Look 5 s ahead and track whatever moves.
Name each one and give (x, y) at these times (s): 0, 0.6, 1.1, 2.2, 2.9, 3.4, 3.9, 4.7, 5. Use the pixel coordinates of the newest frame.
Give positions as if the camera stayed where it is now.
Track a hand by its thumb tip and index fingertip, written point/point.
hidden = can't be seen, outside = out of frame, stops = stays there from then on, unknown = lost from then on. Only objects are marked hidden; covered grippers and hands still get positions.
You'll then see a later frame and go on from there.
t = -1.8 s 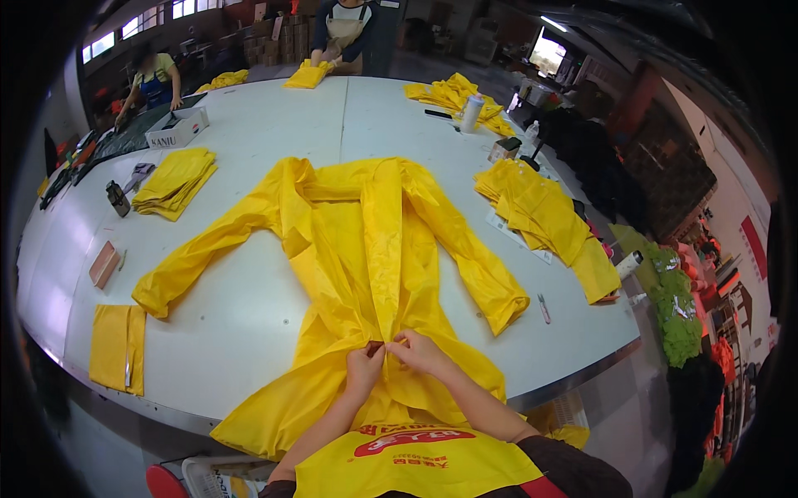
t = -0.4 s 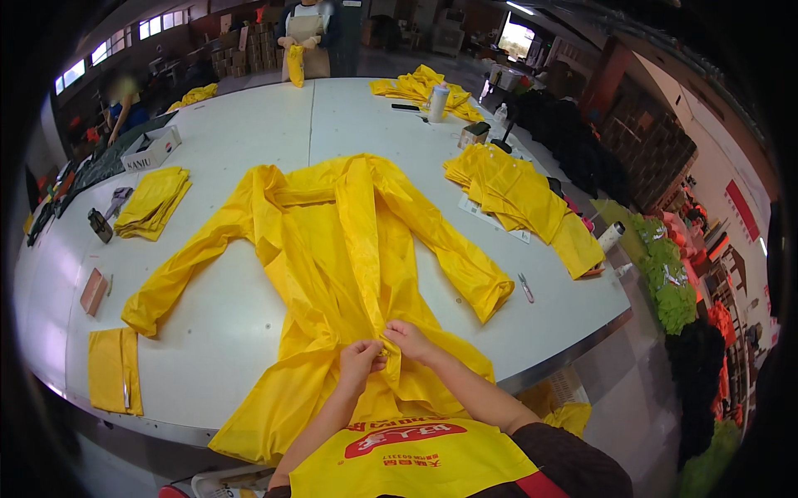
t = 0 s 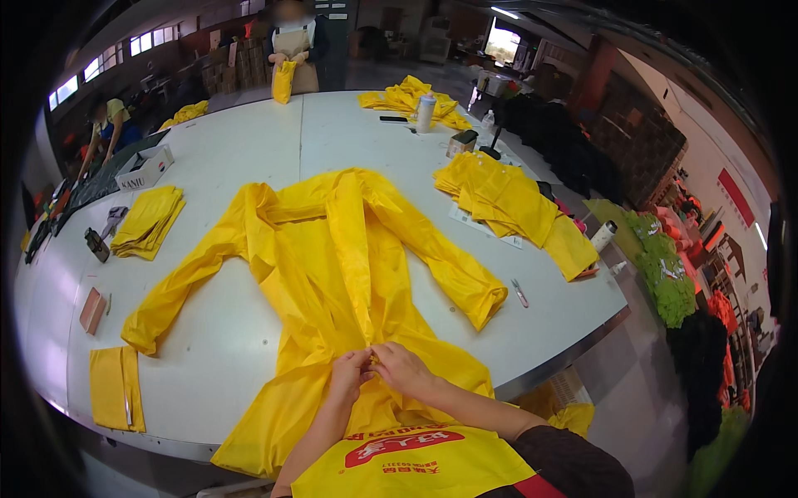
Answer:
yellow raincoat: (343, 293) (338, 306) (329, 319) (327, 321) (336, 322) (338, 322) (334, 324) stops
left hand: (365, 349)/(368, 354) (366, 349)/(366, 355) (376, 345)/(378, 353) (337, 358)/(341, 356) (343, 355)/(348, 355) (347, 350)/(353, 348) (347, 357)/(350, 360) (321, 379)/(322, 380) (310, 371)/(313, 367)
right hand: (378, 367)/(373, 351) (368, 366)/(368, 363) (385, 349)/(384, 345) (342, 350)/(344, 352) (368, 353)/(368, 350) (369, 357)/(368, 352) (366, 387)/(370, 387) (395, 294)/(396, 281) (470, 315)/(460, 301)

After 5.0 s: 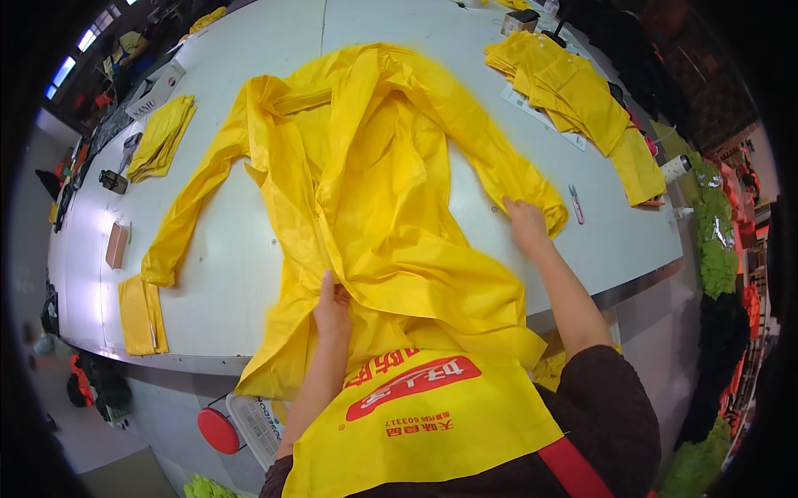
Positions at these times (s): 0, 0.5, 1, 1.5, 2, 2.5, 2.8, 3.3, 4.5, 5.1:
yellow raincoat: (355, 224) (331, 210) (364, 258) (362, 251) (387, 237) (365, 250) (341, 265) (315, 283) (367, 257) (378, 241)
left hand: (321, 275)/(327, 269) (215, 252)/(220, 256) (245, 286)/(245, 284) (221, 299)/(224, 292) (237, 314)/(238, 313) (243, 316)/(248, 315) (245, 315)/(245, 303) (247, 321)/(246, 307) (374, 229)/(367, 217) (422, 211)/(415, 211)
right hand: (517, 221)/(507, 201) (569, 362)/(560, 358) (460, 199)/(460, 188) (487, 152)/(491, 147) (545, 131)/(552, 128) (522, 174)/(520, 170) (560, 205)/(555, 204) (298, 281)/(313, 276) (467, 178)/(462, 169) (489, 174)/(487, 172)

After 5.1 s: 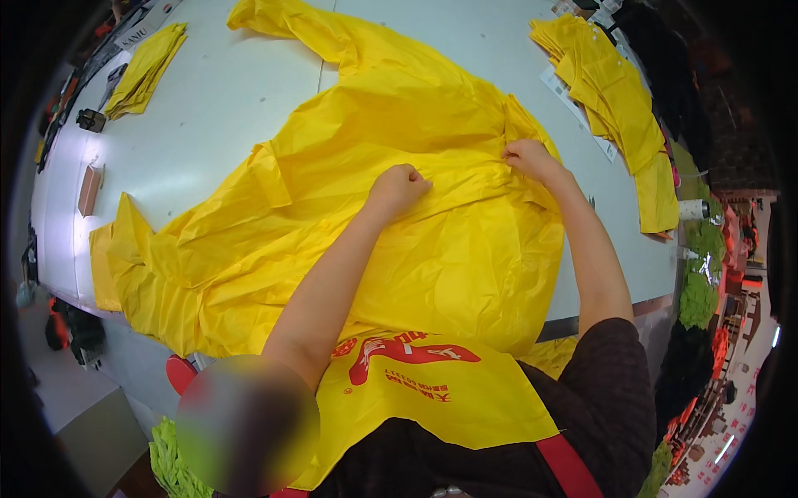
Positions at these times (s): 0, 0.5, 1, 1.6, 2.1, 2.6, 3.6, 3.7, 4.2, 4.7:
yellow raincoat: (368, 212) (364, 211) (326, 227) (304, 248) (300, 243) (291, 246) (323, 233) (322, 237) (312, 242) (291, 257)
left hand: (424, 188)/(416, 185) (422, 185)/(419, 183) (425, 187)/(417, 180) (254, 267)/(250, 263) (244, 256)/(244, 253) (250, 254)/(246, 251) (268, 271)/(266, 265) (263, 278)/(261, 273) (236, 229)/(241, 231) (237, 267)/(245, 263)
right hand: (508, 159)/(507, 156) (509, 161)/(509, 158) (514, 156)/(516, 156) (337, 224)/(335, 213) (342, 216)/(344, 211) (343, 218)/(345, 213) (445, 172)/(446, 170) (446, 170)/(448, 169) (258, 277)/(256, 274) (250, 283)/(245, 278)

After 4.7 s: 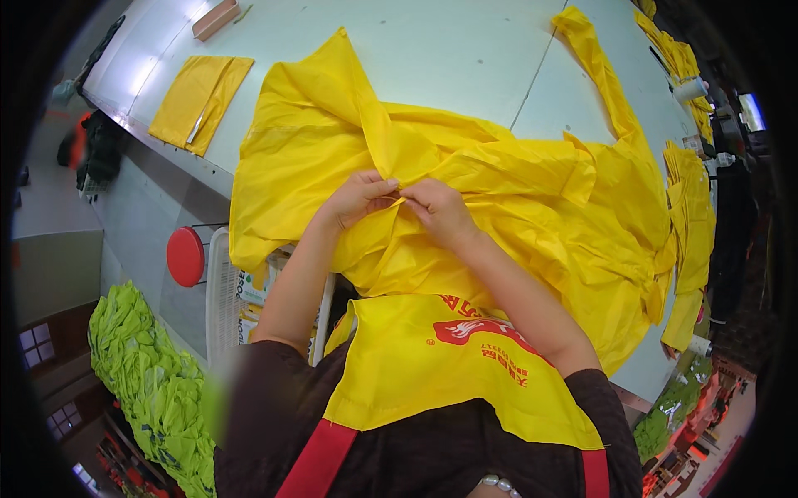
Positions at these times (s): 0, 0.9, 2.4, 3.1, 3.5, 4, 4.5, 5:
yellow raincoat: (461, 205) (470, 213) (518, 229) (290, 369) (678, 301) (549, 166) (485, 133) (547, 97)
left hand: (390, 180)/(398, 182) (406, 214)/(400, 212) (462, 297)/(462, 264) (77, 356)/(74, 351) unknown
right hand: (408, 203)/(407, 195) (411, 210)/(410, 199) (593, 254)/(618, 231) (436, 438)/(402, 433) (623, 379)/(623, 327) (640, 321)/(632, 311) (611, 354)/(631, 345) (661, 333)/(666, 325)

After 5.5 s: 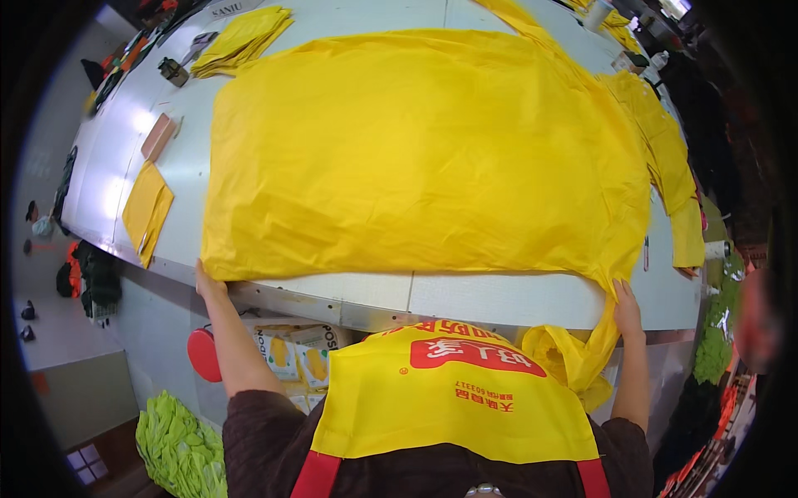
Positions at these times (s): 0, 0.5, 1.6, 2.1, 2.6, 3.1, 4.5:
yellow raincoat: (430, 156) (420, 169) (383, 146) (370, 134) (340, 100) (423, 150) (505, 157)
left hand: (202, 258)/(204, 258) (206, 275)/(181, 276) (233, 94)/(221, 98) (218, 73)/(217, 73) (160, 24)/(151, 30) (218, 76)/(203, 75) (280, 212)/(255, 195)
right hand: (622, 302)/(618, 280) (606, 323)/(614, 306) (525, 58)/(517, 44) (523, 58)/(523, 56) (538, 53)/(541, 53) (419, 112)/(435, 86) (620, 178)/(636, 169)

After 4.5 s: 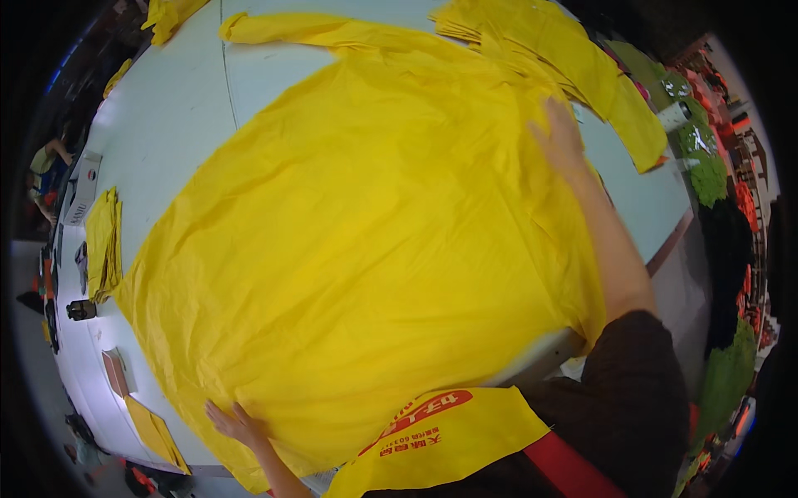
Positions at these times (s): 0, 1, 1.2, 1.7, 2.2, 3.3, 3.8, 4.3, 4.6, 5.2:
yellow raincoat: (368, 237) (392, 264) (387, 297) (344, 304) (377, 351) (396, 307) (337, 334) (332, 332) (335, 350) (320, 353)
left hand: (235, 402)/(209, 400) (546, 344)/(553, 310) (541, 345)/(548, 308) (319, 421)/(296, 414) (221, 386)/(219, 379) (276, 450)/(282, 444) (256, 441)/(261, 424) (278, 462)/(292, 453) (298, 466)/(291, 461) (289, 456)/(284, 473)
right hand: (529, 130)/(544, 104) (604, 322)/(596, 310) (627, 335)/(644, 322) (529, 323)/(528, 303) (549, 325)/(539, 312) (570, 193)/(570, 189) (522, 286)/(512, 256) (496, 361)/(478, 331) (500, 365)/(479, 337) (559, 322)/(534, 324)

